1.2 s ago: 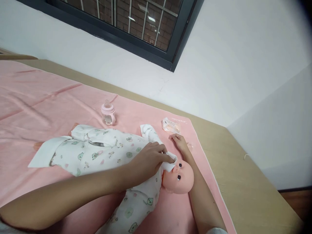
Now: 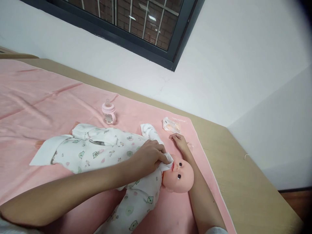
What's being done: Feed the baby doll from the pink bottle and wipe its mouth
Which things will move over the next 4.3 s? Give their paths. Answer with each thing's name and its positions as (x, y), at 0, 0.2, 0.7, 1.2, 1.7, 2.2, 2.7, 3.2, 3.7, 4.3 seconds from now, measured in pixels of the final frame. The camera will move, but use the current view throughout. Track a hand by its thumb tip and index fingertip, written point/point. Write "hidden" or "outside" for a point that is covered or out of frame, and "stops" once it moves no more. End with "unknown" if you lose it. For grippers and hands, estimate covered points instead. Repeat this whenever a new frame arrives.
white folded wipe: (167, 162) (166, 161) (166, 160) (168, 158) (171, 162) (171, 163) (171, 155) (159, 133) (166, 141) (173, 120)
left hand: (157, 158)/(168, 168) (158, 157)/(168, 167) (156, 157)/(167, 165) (153, 158)/(170, 164) (157, 161)/(174, 170) (156, 161)/(175, 169) (160, 154)/(175, 160) (151, 134)/(160, 137) (136, 112)/(143, 114) (91, 88)/(94, 86)
right hand: (172, 135)/(171, 138) (172, 135)/(171, 138) (172, 135)/(170, 138) (172, 135)/(170, 138) (172, 135)/(171, 138) (172, 135)/(171, 138) (172, 135)/(170, 138) (168, 141)/(171, 138) (176, 139)/(174, 139) (177, 125)/(176, 119)

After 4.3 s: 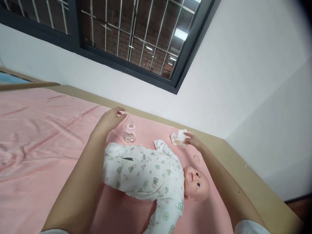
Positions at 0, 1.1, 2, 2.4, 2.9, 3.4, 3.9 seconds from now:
pink baby bottle: (130, 132) (131, 132) (136, 123) (166, 130) (188, 161) (189, 163) (186, 167)
clear bottle cap: (197, 158) (200, 158) (205, 151) (208, 145) (207, 158) (204, 159) (193, 162)
left hand: (125, 114)/(124, 111) (132, 136)/(131, 124) (139, 126)/(136, 114) (168, 139)/(166, 119) (185, 173)/(192, 141) (185, 173)/(197, 149) (185, 182)/(193, 148)
right hand: (186, 139)/(184, 134) (194, 160)/(201, 152) unknown

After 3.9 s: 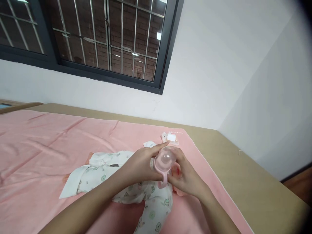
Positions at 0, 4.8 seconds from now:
pink baby bottle: (163, 164) (195, 148)
clear bottle cap: (167, 157) (198, 142)
right hand: (166, 175)/(168, 149) (198, 146)/(202, 139)

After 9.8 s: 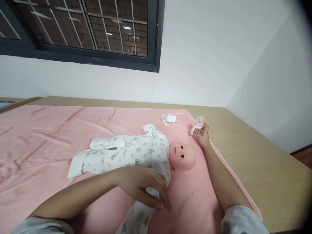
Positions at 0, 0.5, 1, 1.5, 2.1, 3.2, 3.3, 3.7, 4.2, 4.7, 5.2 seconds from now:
pink baby bottle: (197, 128) (199, 122) (164, 125) (147, 139) (146, 142) (144, 149) (143, 149) (137, 134) (115, 119) (114, 125) (115, 125)
clear bottle cap: (200, 122) (205, 115) (169, 115) (149, 134) (141, 141) (139, 146) (139, 146) (128, 129) (190, 132) (187, 134) (187, 134)
left hand: (161, 215)/(169, 218) (161, 173)/(171, 175) (149, 141)/(151, 124) (150, 150)/(156, 129) (135, 147)/(152, 133) (139, 155)/(155, 138) (138, 154)/(155, 138) (135, 141)/(143, 125) (122, 122)/(116, 111) (117, 128)/(113, 120) (117, 130)/(112, 115)
right hand: (195, 131)/(203, 122) (194, 125)/(204, 118) (163, 136)/(173, 108) (150, 153)/(159, 117) (155, 149)/(149, 136) (157, 153)/(149, 145) (157, 154)/(149, 145) (175, 134)/(174, 119) (191, 132)/(196, 126) (197, 128)/(200, 126) (197, 127)/(199, 126)

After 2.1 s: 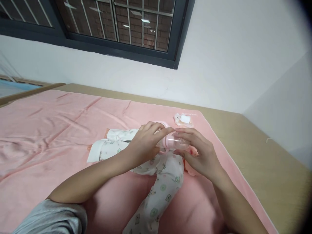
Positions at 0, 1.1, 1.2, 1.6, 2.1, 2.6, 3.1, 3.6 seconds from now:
pink baby bottle: (166, 140) (163, 147) (163, 147) (157, 131) (133, 112) (129, 117) (130, 118) hidden
clear bottle cap: (179, 142) (178, 147) (178, 147) (194, 131) (207, 136) (205, 137) stops
left hand: (153, 143)/(172, 132) (157, 151)/(176, 137) (155, 150)/(176, 137) (154, 138)/(164, 123) (140, 116)/(134, 104) (132, 122)/(129, 113) (132, 123)/(128, 108) (150, 116)/(149, 103)
right hand: (177, 149)/(174, 136) (179, 154)/(173, 145) (180, 154)/(174, 145) (200, 137)/(201, 121) (205, 135)/(210, 130) (212, 132)/(215, 130) (213, 131)/(214, 130) (206, 132)/(202, 133)

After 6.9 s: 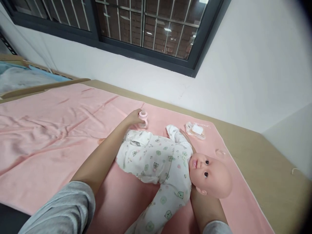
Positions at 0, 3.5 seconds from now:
pink baby bottle: (143, 119) (183, 155)
left hand: (146, 122)/(145, 114) (174, 158)/(183, 151)

